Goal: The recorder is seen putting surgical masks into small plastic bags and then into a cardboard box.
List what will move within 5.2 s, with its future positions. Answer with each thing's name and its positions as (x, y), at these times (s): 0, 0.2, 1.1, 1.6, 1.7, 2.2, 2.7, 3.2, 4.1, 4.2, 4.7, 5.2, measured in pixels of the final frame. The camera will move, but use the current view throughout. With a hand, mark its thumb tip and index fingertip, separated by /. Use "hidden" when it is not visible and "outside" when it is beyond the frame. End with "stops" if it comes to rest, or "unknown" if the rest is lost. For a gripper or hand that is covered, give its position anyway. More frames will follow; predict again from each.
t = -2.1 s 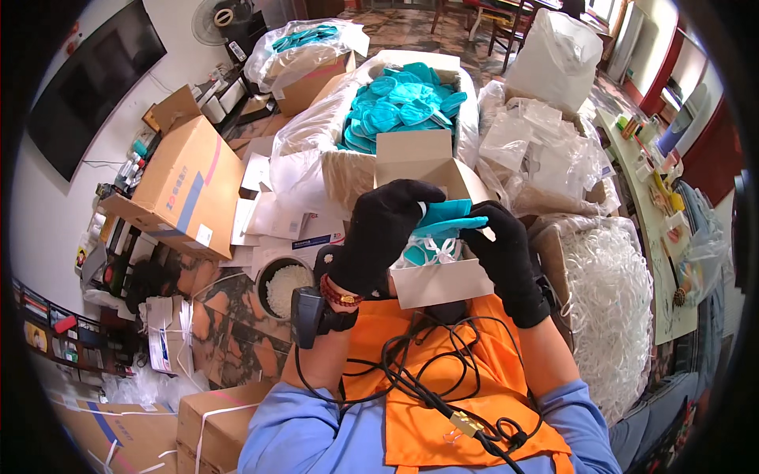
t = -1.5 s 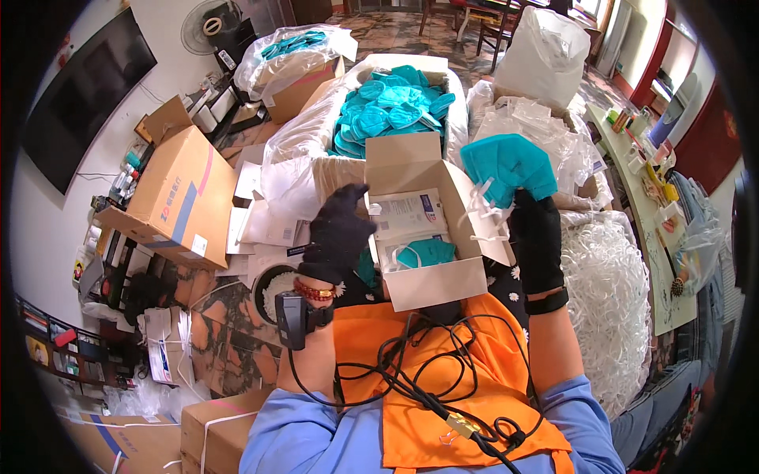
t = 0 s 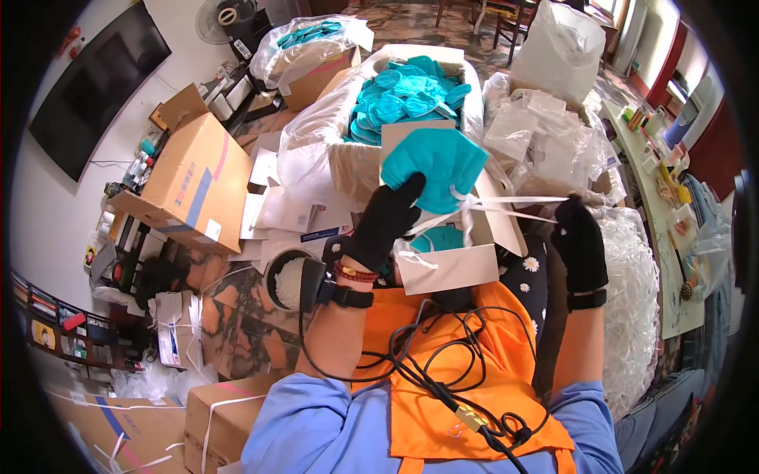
stack of teal masks: (435, 168) (444, 178) (459, 192) (468, 210) (473, 209) (506, 264) (520, 241) (506, 206) (471, 222) (469, 234) (473, 209) (458, 215)
bunch of white elastic straps: (504, 206) (504, 216) (469, 231) (475, 246) (469, 273) (475, 299) (480, 326) (477, 267) (510, 258) (545, 239) (533, 221) (462, 291)
left hand: (426, 192)/(424, 190) (433, 191)/(432, 193) (457, 213)/(455, 204) (461, 245)/(462, 225) (470, 233)/(469, 229) (500, 301)/(497, 284) (486, 244)/(495, 267) (477, 230)/(475, 210) (471, 241)/(470, 236) (464, 244)/(458, 228) (460, 212)/(461, 226) (446, 237)/(453, 216)
right hand: (560, 221)/(564, 203) (566, 212)/(559, 210) (469, 236)/(464, 260) (474, 253)/(470, 267) (490, 246)/(480, 252) (562, 205)/(564, 193) (472, 266)/(479, 244) (521, 234)/(515, 228) (521, 234)/(516, 220) (565, 213)/(558, 207) (520, 221)/(505, 224) (471, 252)/(463, 251)

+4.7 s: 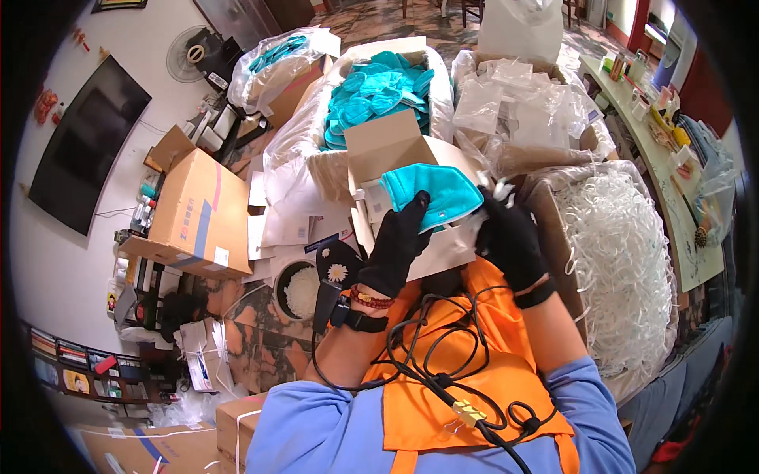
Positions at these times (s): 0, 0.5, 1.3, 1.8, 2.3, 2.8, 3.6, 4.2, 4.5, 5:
stack of teal masks: (434, 194) (421, 203) (392, 77) hidden hidden hidden hidden hidden hidden hidden
bunch of white elastic straps: (502, 193) (438, 276) (496, 214) (496, 217) (485, 210) (488, 208) (486, 207) (495, 215) (451, 225) (484, 215)
left hand: (420, 200)/(427, 213) (412, 226)/(417, 204) (389, 81)/(406, 87) (490, 243)/(500, 226) (475, 251)/(479, 234) (476, 236)/(486, 234) (481, 242)/(484, 237) (474, 244)/(477, 257) (453, 218)/(464, 225) (471, 249)/(483, 242)
right hand: (486, 196)/(473, 202) (440, 237)/(433, 237) (486, 215)/(483, 225) (522, 173)/(505, 177) (514, 179)/(496, 185) (505, 197)/(495, 182) (507, 181)/(488, 187) (529, 180)/(520, 175) (540, 202)/(530, 204) (479, 224)/(462, 226)

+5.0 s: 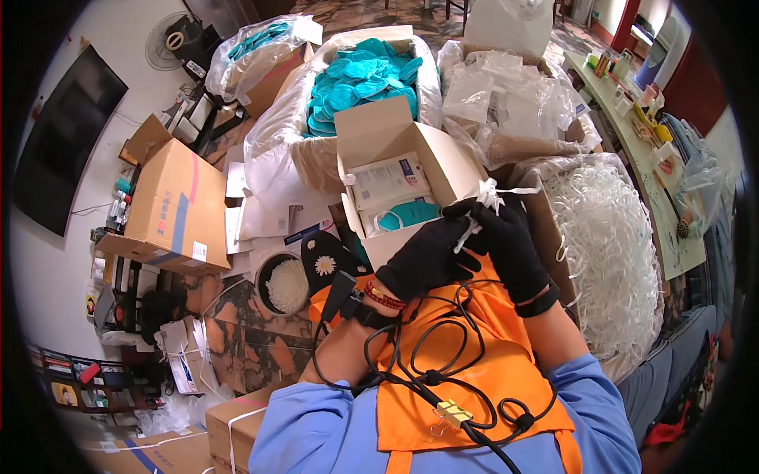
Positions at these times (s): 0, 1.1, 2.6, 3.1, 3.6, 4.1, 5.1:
bunch of white elastic straps: (485, 201) (483, 214) (485, 214) (502, 214) (469, 262) (490, 366) (617, 225)
left hand: (473, 235)/(483, 229) (475, 233)/(483, 239) (484, 249)/(488, 245) (484, 255)/(490, 241) (466, 287)/(467, 272) (445, 389)/(428, 377) (267, 291)/(263, 282)
right hand: (480, 210)/(463, 213) (494, 202)/(477, 208) (484, 218)/(467, 215) (512, 203)/(497, 202) (471, 283)/(473, 252) (499, 386)/(480, 371) (609, 235)/(604, 223)

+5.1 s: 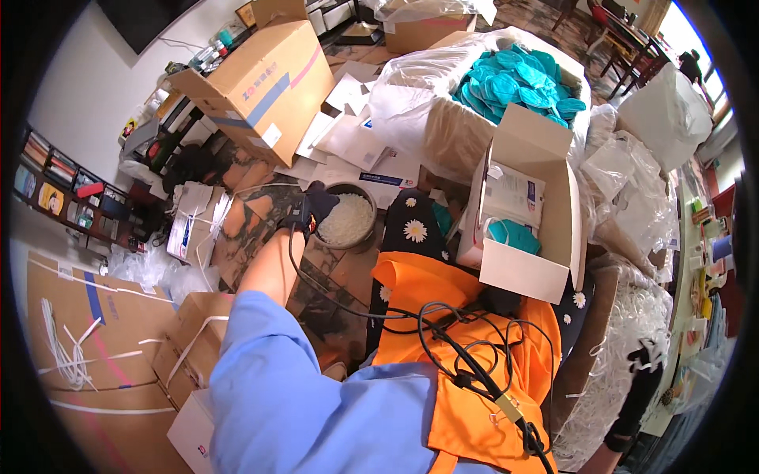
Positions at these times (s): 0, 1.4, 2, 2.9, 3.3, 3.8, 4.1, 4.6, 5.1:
stack of teal masks: hidden hidden hidden hidden hidden (534, 210) (520, 227) (517, 224) (511, 225)
clear printed plastic mask bags: (514, 193) (514, 193) (514, 193) (514, 190) (516, 189) (543, 209) (539, 225) (532, 210) (530, 224)
left hand: (323, 213)/(324, 202) (496, 233)/(502, 190) (502, 258)/(489, 228) (485, 199)/(499, 180) (490, 181)/(496, 176) (527, 186)/(526, 180) (539, 211)/(546, 193) (540, 193)/(536, 189) (524, 179)/(520, 185)
right hand: (637, 357)/(639, 346) (670, 378)/(684, 368) (655, 363)/(667, 353) (494, 280)/(496, 278) (503, 289)/(509, 285) (526, 271)/(537, 255) (539, 223)/(544, 211) (533, 214)/(537, 199) (520, 196)/(519, 203)

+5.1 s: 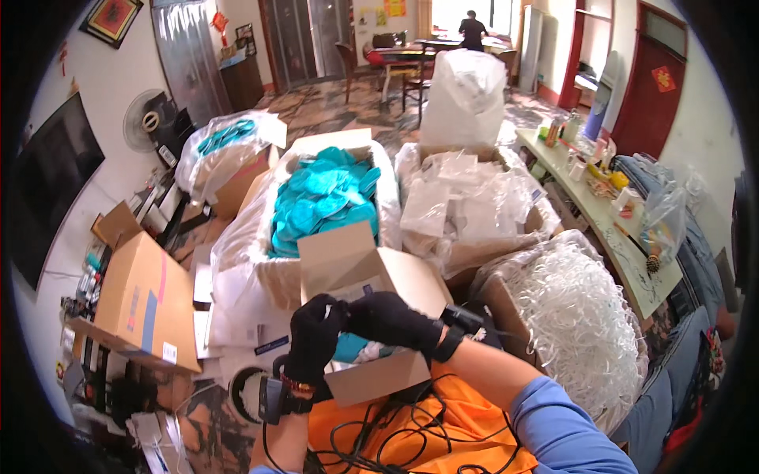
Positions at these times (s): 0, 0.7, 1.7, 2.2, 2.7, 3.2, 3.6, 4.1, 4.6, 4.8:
stack of teal masks: (353, 347) (361, 338) (353, 353) (363, 319) (385, 297) (378, 311) (378, 314) (377, 320) (374, 314) (356, 311)
clear printed plastic mask bags: (361, 341) (364, 327) (354, 343) (372, 311) (392, 290) (381, 307) (384, 309) (380, 316) (382, 304) (417, 286)
left hand: (338, 306)/(340, 311) (352, 289)/(350, 280) (356, 294)/(354, 293) (347, 296)/(349, 286) (340, 308)/(335, 289) (358, 311)/(358, 300) (348, 312)/(362, 302) (349, 320)/(362, 308) (370, 318)/(370, 317) (348, 309)/(348, 313)
right hand: (342, 323)/(351, 324) (385, 308)/(389, 300) (384, 332)/(387, 326) (411, 275)/(419, 243) (435, 284)/(431, 277) (430, 286)/(426, 280) (431, 288)/(429, 281) (429, 291)/(430, 288) (428, 287)/(430, 279) (462, 266)/(462, 261)

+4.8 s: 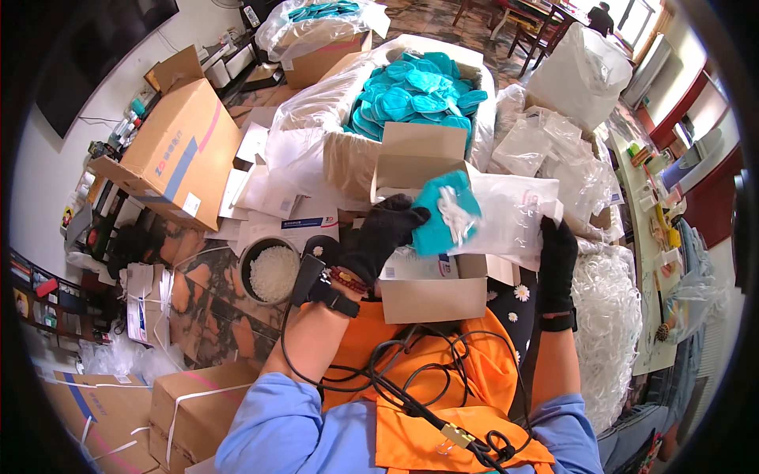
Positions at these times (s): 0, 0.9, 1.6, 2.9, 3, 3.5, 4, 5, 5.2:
clear printed plastic mask bags: (508, 216) (584, 166) (551, 203) stops
teal masks in plastic bags: hidden (440, 261) (422, 260) (446, 246) (447, 242) (428, 231) (433, 252) (433, 231) (452, 225)
left hand: (423, 210)/(419, 214) (416, 266)/(415, 259) (409, 280)/(420, 247) (416, 238)/(421, 230) (420, 230)/(425, 221) (424, 215)/(423, 200) (444, 217)/(437, 216) (430, 188)/(432, 181) (453, 194)/(465, 183)
right hand: (544, 220)/(543, 215) (584, 221)/(602, 198) (552, 181)/(553, 174) (447, 302)/(455, 289) (459, 280)/(471, 260) (447, 221)/(445, 215) (436, 230)/(431, 226) (454, 240)/(459, 230) (479, 207)/(481, 194)

